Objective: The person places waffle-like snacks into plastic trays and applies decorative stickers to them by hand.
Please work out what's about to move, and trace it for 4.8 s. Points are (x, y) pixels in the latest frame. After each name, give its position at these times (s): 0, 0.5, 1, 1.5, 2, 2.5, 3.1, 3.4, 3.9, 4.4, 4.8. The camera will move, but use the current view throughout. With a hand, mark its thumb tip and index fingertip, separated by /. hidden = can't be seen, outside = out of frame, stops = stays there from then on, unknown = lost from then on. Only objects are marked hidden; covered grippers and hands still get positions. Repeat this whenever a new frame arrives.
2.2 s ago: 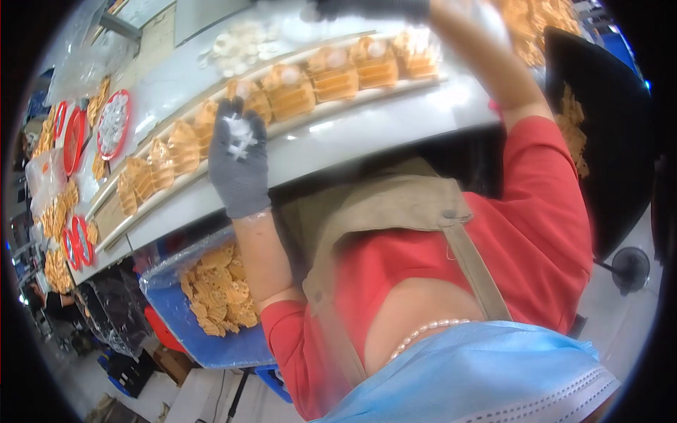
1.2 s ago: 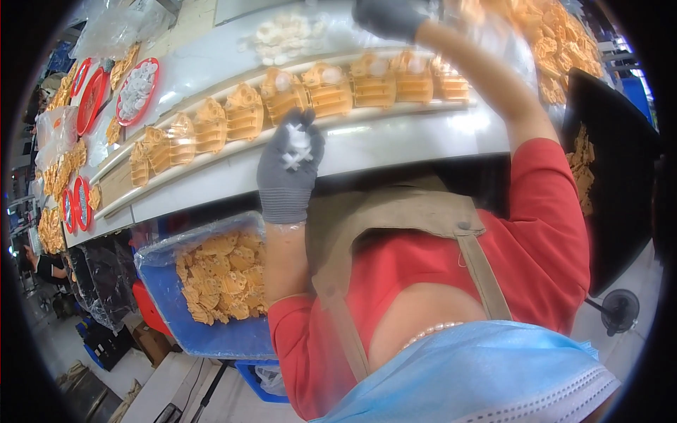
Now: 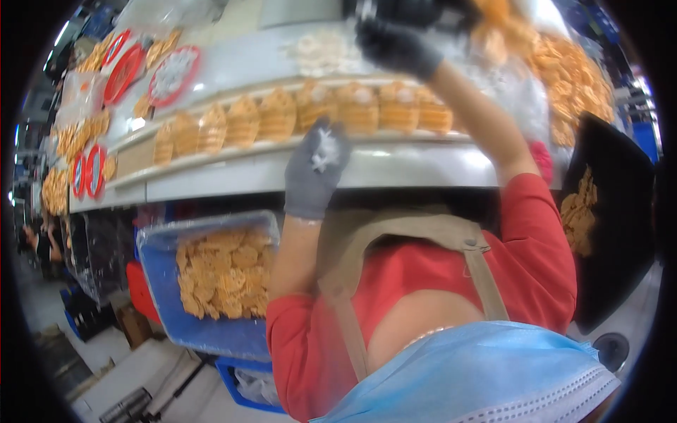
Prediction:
bunch of small white plastic pegs: (325, 150) (271, 167) (256, 172) (263, 167) (298, 151) (338, 141) (353, 106) (356, 92) (362, 69) (305, 111) (291, 134)
left hand: (310, 133)/(323, 122) (257, 150)/(267, 138) (242, 160)/(251, 145) (245, 154)/(254, 143) (275, 136)/(300, 123) (329, 112)/(344, 109) (365, 87)/(369, 76) (396, 33)/(389, 28) (368, 45)/(370, 40) (306, 85)/(310, 76) (291, 106)/(295, 96)
right hand: (370, 20)/(360, 22) (257, 91)/(261, 93) (264, 103)/(271, 93) (260, 94)/(273, 83) (297, 126)/(290, 130) (371, 54)/(368, 53) (414, 35)/(414, 37) (432, 49)/(434, 49) (405, 45)/(405, 40) (394, 37)/(399, 42) (371, 45)/(378, 44)

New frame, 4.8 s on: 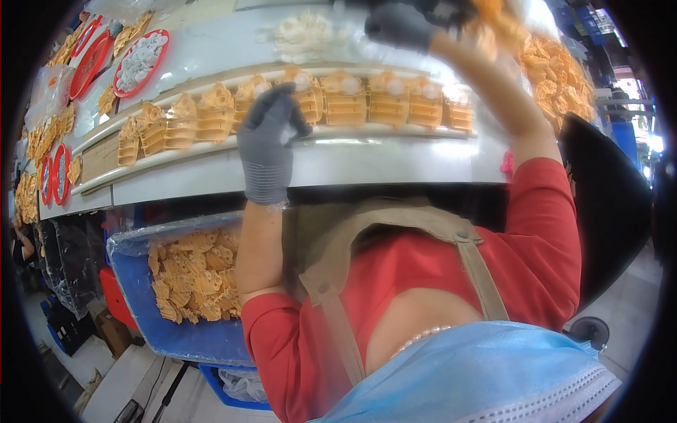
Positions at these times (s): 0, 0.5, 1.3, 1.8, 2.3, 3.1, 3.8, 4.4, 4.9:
bunch of small white plastic pegs: (287, 133) (303, 134) (311, 139) (296, 157) (226, 200) (208, 211) (216, 207) (233, 203) (260, 197)
round white plastic piece: hidden hidden hidden (384, 8) (310, 35) (221, 93) (214, 97) (220, 99) (220, 99)
left hand: (289, 99)/(293, 86) (305, 100)/(311, 89) (311, 106)/(317, 94) (305, 133)/(300, 112) (215, 176)/(212, 152) (195, 188)/(199, 167) (205, 184)/(209, 164) (219, 177)/(228, 163) (250, 164)/(259, 152)
right hand: (379, 32)/(385, 32) (400, 20)/(391, 19) (402, 38)/(405, 33) (410, 9)/(406, 14) (216, 65)/(217, 75) (198, 100)/(200, 102) (194, 106)/(188, 103) (282, 37)/(286, 33) (341, 39)/(330, 31)

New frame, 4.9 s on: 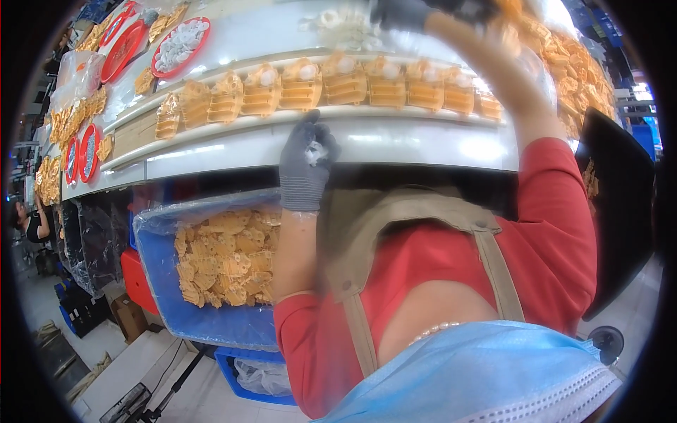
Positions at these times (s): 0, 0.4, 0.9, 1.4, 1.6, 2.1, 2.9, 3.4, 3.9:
bunch of small white plastic pegs: (315, 153) (316, 154) (343, 142) (354, 141) (348, 138) (345, 139) (354, 144) (305, 177) (266, 188)
round white plastic piece: hidden hidden hidden hidden hidden hidden outside (309, 24) (227, 79)
left hand: (309, 121)/(317, 113) (309, 125)/(317, 114) (337, 113)/(347, 105) (349, 108)/(357, 104) (342, 109)/(349, 103) (342, 111)/(348, 104) (350, 113)/(355, 104) (312, 165)/(306, 141) (267, 173)/(265, 153)
right hand: (387, 25)/(378, 18) (385, 8)/(384, 8) (446, 20)/(444, 18) (401, 15)/(403, 14) (415, 16)/(415, 14) (426, 30)/(430, 31) outside (236, 60)/(239, 67) (216, 83)/(222, 82)

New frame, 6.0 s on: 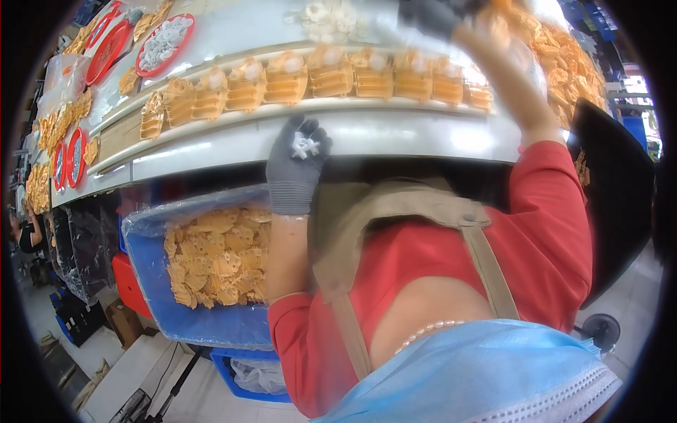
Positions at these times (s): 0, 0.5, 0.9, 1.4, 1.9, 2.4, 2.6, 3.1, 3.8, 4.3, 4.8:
bunch of small white plastic pegs: (305, 146) (309, 145) (316, 143) (314, 144) (175, 144) (153, 142) (145, 142) (129, 141) (186, 133) (238, 148) (266, 140)
round white plastic piece: hidden hidden hidden outside (231, 3) (186, 51) (174, 66) (155, 96) (166, 93) (174, 90) (174, 90)
left hand: (291, 123)/(301, 116) (295, 121)/(306, 116) (302, 119)/(313, 114) (302, 117)/(314, 112) (185, 130)/(179, 119) (142, 119)/(141, 117) (143, 119)/(141, 112) (133, 131)/(129, 124) (158, 118)/(185, 103) (227, 121)/(243, 103) (257, 112)/(272, 98)
right hand: (409, 18)/(408, 20) (398, 18)/(397, 19) (398, 18)/(396, 15) outside/(407, 2) (244, 3)/(237, 15) (148, 92)/(151, 87) (156, 85)/(158, 80) (157, 91)/(162, 82) (190, 114)/(185, 111) (355, 0)/outside (385, 17)/(391, 20)

